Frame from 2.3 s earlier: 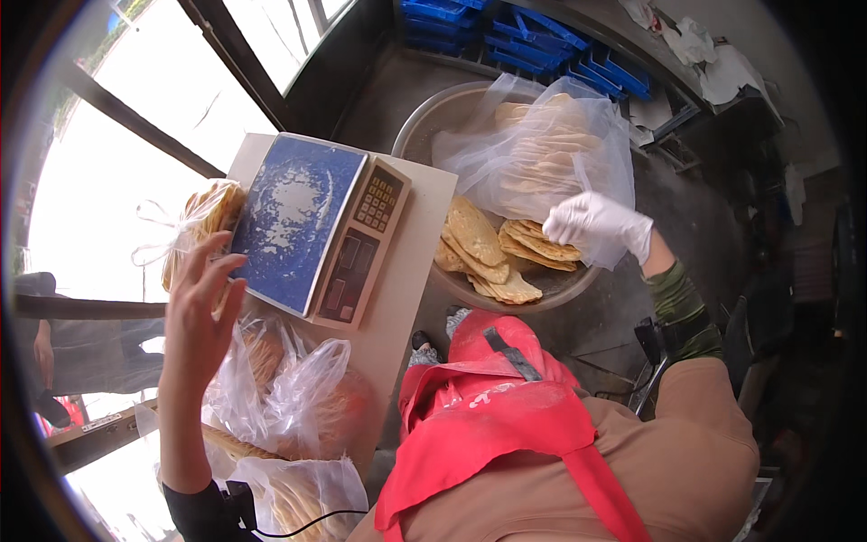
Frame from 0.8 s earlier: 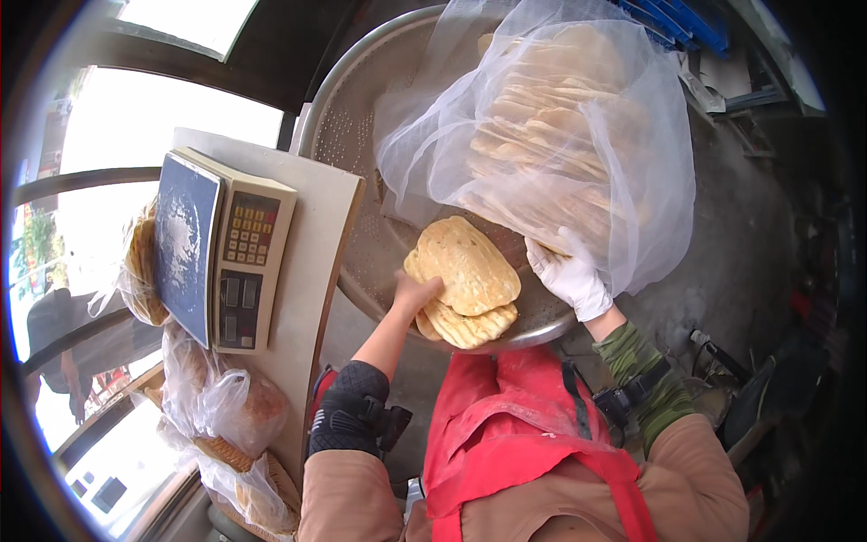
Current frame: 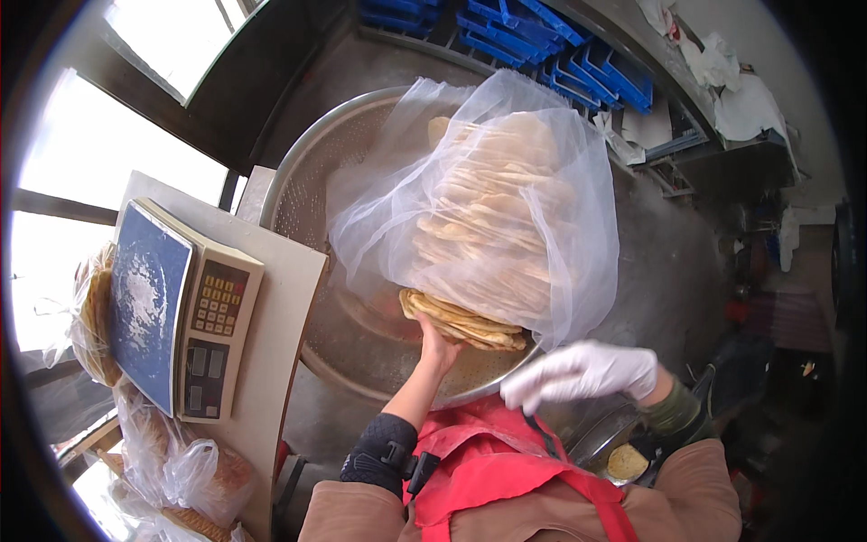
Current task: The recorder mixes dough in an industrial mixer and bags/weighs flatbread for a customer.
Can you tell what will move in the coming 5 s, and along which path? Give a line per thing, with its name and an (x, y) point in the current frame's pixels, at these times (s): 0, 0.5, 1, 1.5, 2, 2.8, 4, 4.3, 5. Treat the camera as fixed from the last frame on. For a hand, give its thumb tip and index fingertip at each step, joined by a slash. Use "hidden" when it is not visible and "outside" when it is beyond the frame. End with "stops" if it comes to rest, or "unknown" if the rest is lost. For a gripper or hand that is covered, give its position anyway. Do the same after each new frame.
white mesh cloth: (490, 203) (480, 232) (471, 266) (451, 277) (467, 265) (429, 257) hidden hidden hidden
small stack of flatbreads: (461, 321) (458, 335) (428, 355) (383, 348) (373, 352) hidden hidden hidden hidden
small stack of flatbreads: (474, 295) (467, 304) (439, 331) (408, 332) (411, 327) hidden hidden hidden hidden
long row of flatbreads: (490, 203) (485, 230) (465, 262) (446, 273) (455, 257) (455, 257) hidden hidden hidden
left hand: (420, 314)/(445, 312) (437, 338)/(453, 324) (423, 336)/(433, 320) (374, 347)/(379, 339) (454, 363)/(435, 364) (462, 371)/(449, 346) (719, 193)/(722, 191) (748, 233)/(749, 233) (756, 198)/(755, 195)
right hand: (545, 394)/(516, 392) (491, 148)/(508, 123) (500, 186)/(494, 189) (491, 216)/(489, 187) (531, 155)/(535, 159) (586, 240)/(583, 232) (710, 289)/(702, 293) (687, 335)/(682, 338) (752, 277)/(748, 279)

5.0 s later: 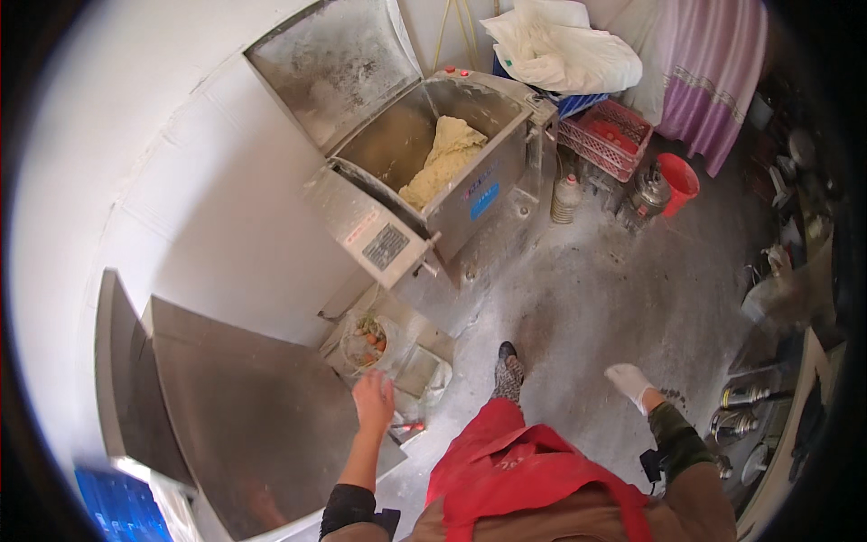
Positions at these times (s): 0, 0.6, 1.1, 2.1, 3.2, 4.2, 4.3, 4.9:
left hand: (394, 385)/(388, 375) (354, 243)/(337, 239) (344, 241)/(334, 242) (347, 240)/(337, 237) (349, 242)/(338, 237) (351, 244)/(340, 238) (352, 245)/(340, 239) (352, 251)/(343, 243)
right hand: (611, 375)/(610, 376) (518, 102)/(513, 117) (526, 156)/(528, 156) (491, 191)/(504, 195) (468, 202)/(473, 217) (489, 170)/(490, 178) (484, 180)/(485, 189) (475, 184)/(453, 185)

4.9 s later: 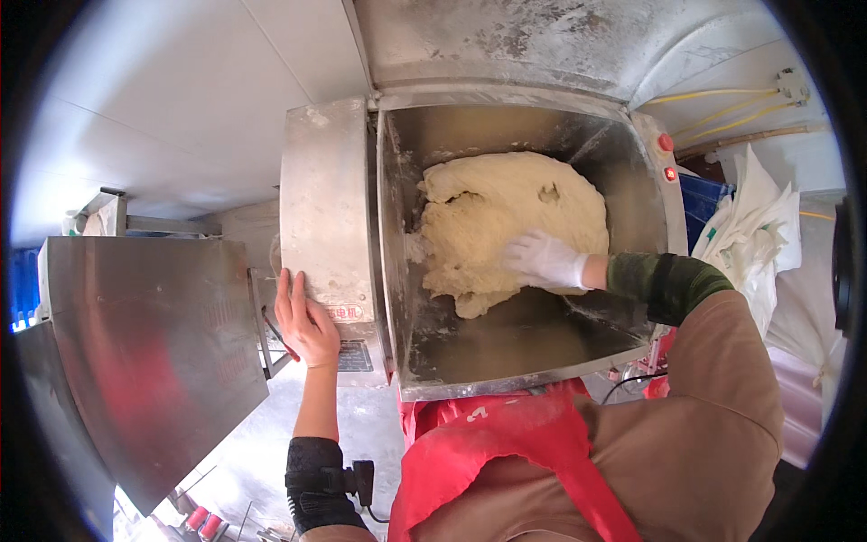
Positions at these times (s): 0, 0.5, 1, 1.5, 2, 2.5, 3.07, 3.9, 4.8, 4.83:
large lump of dough: (508, 224) (516, 234) (525, 273) (525, 273) (525, 273) (525, 273) (525, 273) (525, 273) (518, 271) (519, 270)
right hand: (530, 285)/(511, 254) (529, 311)/(499, 273) (569, 296)/(562, 250) (634, 240)/(629, 217) (634, 274)/(625, 256) (648, 257)/(647, 243) (607, 186)/(605, 175) (548, 158)/(547, 160) (541, 223)/(549, 173) (545, 225)/(550, 178)

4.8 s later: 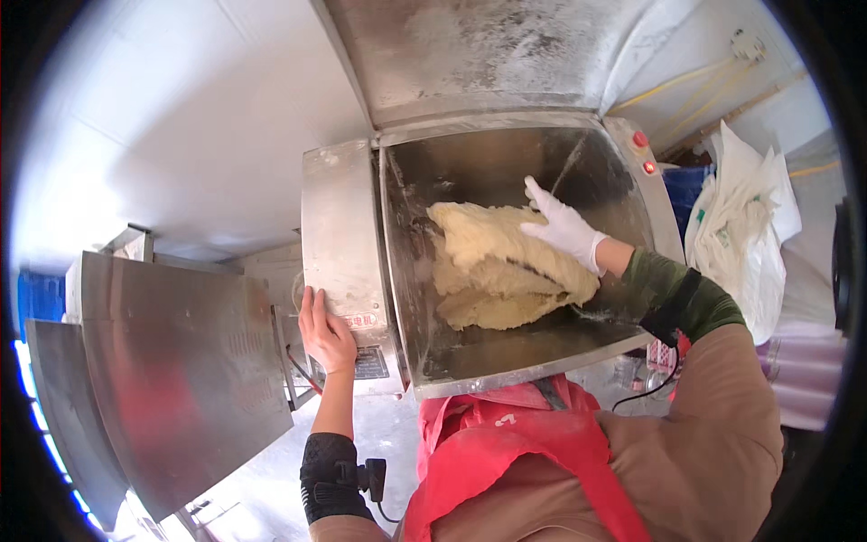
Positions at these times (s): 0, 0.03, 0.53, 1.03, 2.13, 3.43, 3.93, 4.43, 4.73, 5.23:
large lump of dough: (508, 264) (508, 263) (520, 249) (513, 253) (454, 305) (454, 305) (454, 305) (454, 305) hidden hidden
left hand: (329, 319)/(324, 297) (329, 319)/(324, 296) (322, 315)/(318, 291) (324, 315)/(320, 290) (351, 298)/(338, 274) (356, 290)/(338, 272) (358, 291)/(340, 272) (359, 290)/(343, 272) (352, 299)/(336, 283) (355, 471)/(348, 464)
right hand: (529, 227)/(531, 183) (533, 228)/(532, 187) (559, 302)/(554, 287) (539, 273)/(544, 275) (451, 356)/(452, 354) (461, 353)/(455, 337) (464, 352)/(455, 337) (466, 349)/(456, 334) (463, 354)/(451, 339) (361, 422)/(359, 433)

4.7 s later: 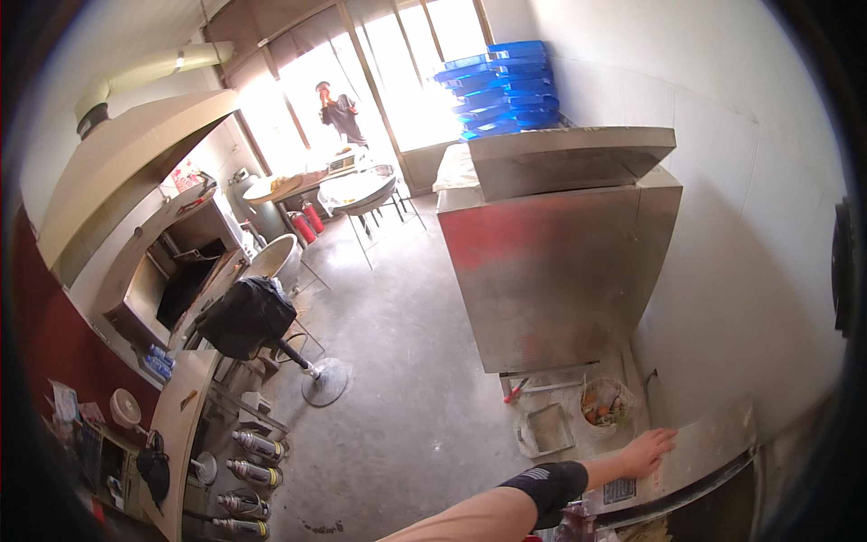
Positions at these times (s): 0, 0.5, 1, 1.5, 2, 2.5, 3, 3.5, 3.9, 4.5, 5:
clear plastic bag of flatbreads: hidden (344, 152) (344, 152) (344, 152) (344, 152) (344, 152) (344, 152) (344, 152) (349, 155) (358, 159) (365, 159)
white mesh cloth: (356, 187) (356, 187) (356, 187) (356, 187) (356, 187) (356, 187) (344, 182) (333, 177) hidden hidden hidden
left hand: (655, 462)/(670, 448) (475, 448)/(484, 444) (402, 354)/(398, 347) (360, 266)/(359, 267) (341, 219)/(343, 221) (325, 216)/(327, 218) (300, 228)/(302, 230) (292, 221)/(293, 223) (282, 229)/(282, 235) (285, 219)/(285, 223) (286, 218)/(286, 222)
right hand: outside/(607, 539) (589, 490)/(580, 489) (420, 322)/(409, 339) (365, 262)/(367, 276) (360, 221)/(360, 224) (363, 202)/(364, 204) (320, 178)/(320, 183) (338, 151)/(339, 155) (351, 149)/(354, 148) (360, 155)/(363, 153) (370, 144)/(373, 145)

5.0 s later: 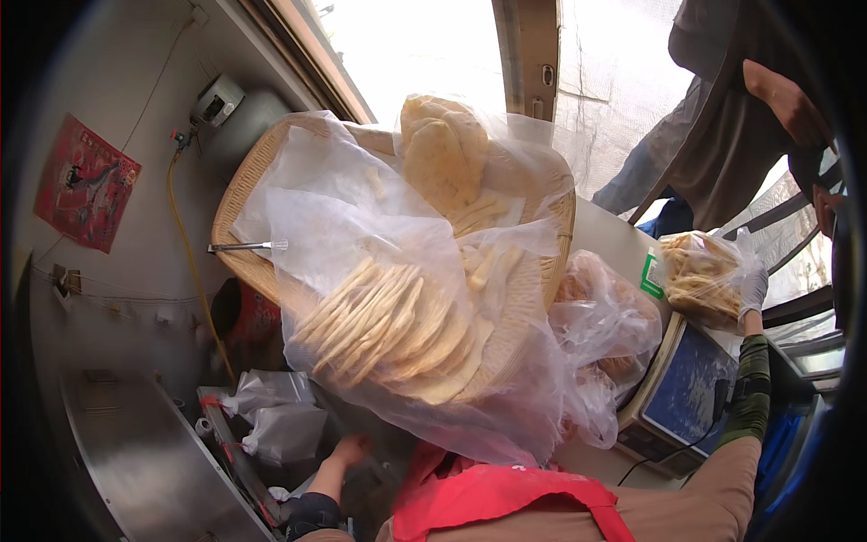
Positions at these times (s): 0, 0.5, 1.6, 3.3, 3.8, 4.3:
clear plastic bag of flatbreads: (704, 279) (742, 265) (327, 234) (335, 234) stops
left hand: (371, 446)/(370, 441) (356, 437)/(356, 434) (298, 238)/(295, 220) (339, 490)/(342, 488) (343, 507)/(344, 494) (281, 429)/(282, 430)
right hand: (754, 265)/(752, 264) (807, 198)/(808, 188) (302, 219)/(306, 212) (257, 201)/(273, 168) (314, 260)/(336, 222) (308, 419)/(312, 421)

